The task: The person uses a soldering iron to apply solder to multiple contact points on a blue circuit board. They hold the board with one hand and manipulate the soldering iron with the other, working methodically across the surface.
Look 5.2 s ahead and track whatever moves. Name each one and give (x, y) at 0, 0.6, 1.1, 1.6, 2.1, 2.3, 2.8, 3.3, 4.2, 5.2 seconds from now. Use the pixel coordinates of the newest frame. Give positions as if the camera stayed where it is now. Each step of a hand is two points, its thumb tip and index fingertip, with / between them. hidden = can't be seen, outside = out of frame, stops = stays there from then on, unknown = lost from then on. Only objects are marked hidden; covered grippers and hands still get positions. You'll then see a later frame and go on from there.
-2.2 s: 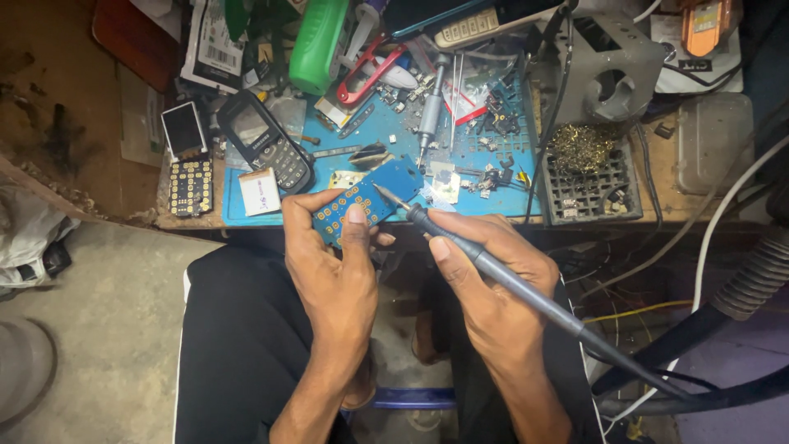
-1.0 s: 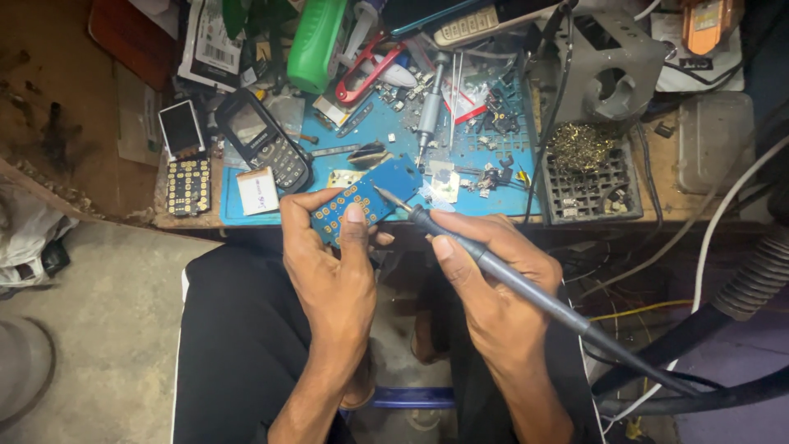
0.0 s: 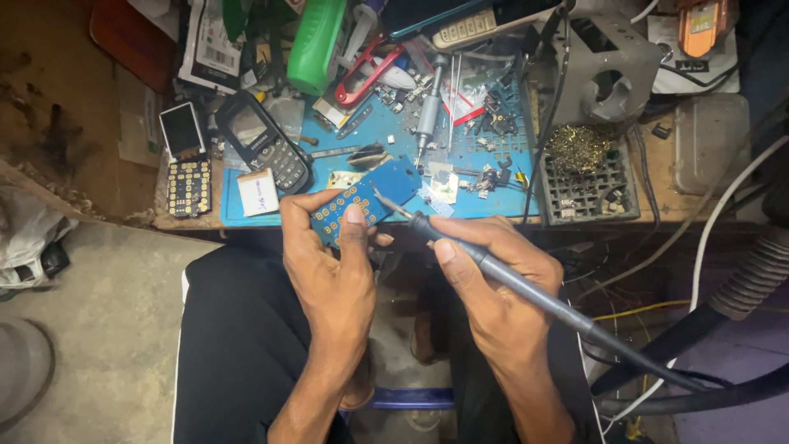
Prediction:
blue circuit board: (365, 202) (364, 202) (363, 204) (364, 203) (365, 202) (365, 202) (372, 204) (382, 204) (386, 202) (388, 232)
grey soldering iron: (534, 294) (541, 297) (541, 299) (547, 301) (549, 300) (552, 303) (674, 297) (702, 261) (670, 211) (672, 197)
left hand: (357, 204)/(340, 199) (357, 204)/(341, 199) (357, 202)/(340, 197) (357, 204)/(340, 197) (358, 203)/(341, 198) (357, 204)/(340, 196) (363, 210)/(345, 198) (371, 208)/(356, 195) (378, 207)/(362, 192) (401, 230)/(389, 213)
right hand: (442, 244)/(443, 219) (449, 245)/(448, 222) (450, 247)/(448, 225) (454, 246)/(452, 230) (456, 249)/(455, 233) (457, 251)/(455, 232) (651, 259)/(646, 202) (633, 161)/(654, 152) (595, 126)/(663, 90) (371, 167)/(358, 130)

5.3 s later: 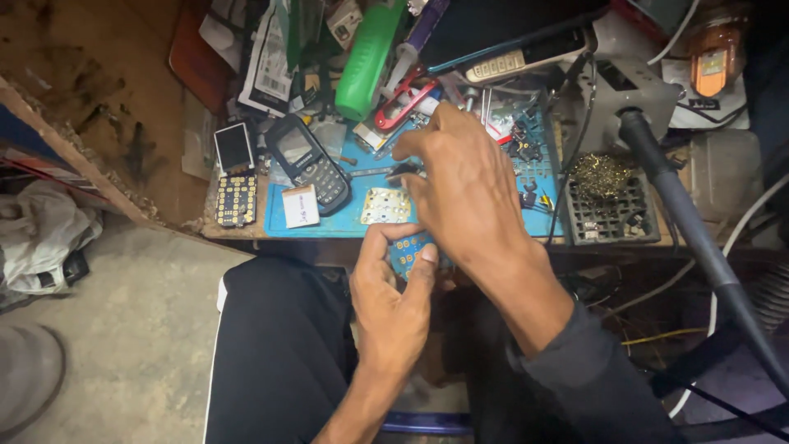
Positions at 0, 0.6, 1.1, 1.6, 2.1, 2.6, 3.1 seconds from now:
blue circuit board: (420, 247) (429, 236) (430, 236) (432, 234) (431, 236) (434, 232) (437, 232)
small dirty cleaning scrap: (403, 174) (478, 204) (457, 214) (444, 226) (454, 213) (457, 227) (439, 240)
left hand: (432, 250)/(423, 236) (421, 239)/(408, 232) stops
right hand: (411, 186)/(403, 158) (486, 210)/(488, 191) (471, 221)/(475, 206) (453, 238)/(452, 221) (468, 221)/(471, 200) (464, 239)/(466, 224) (453, 248)/(454, 231)

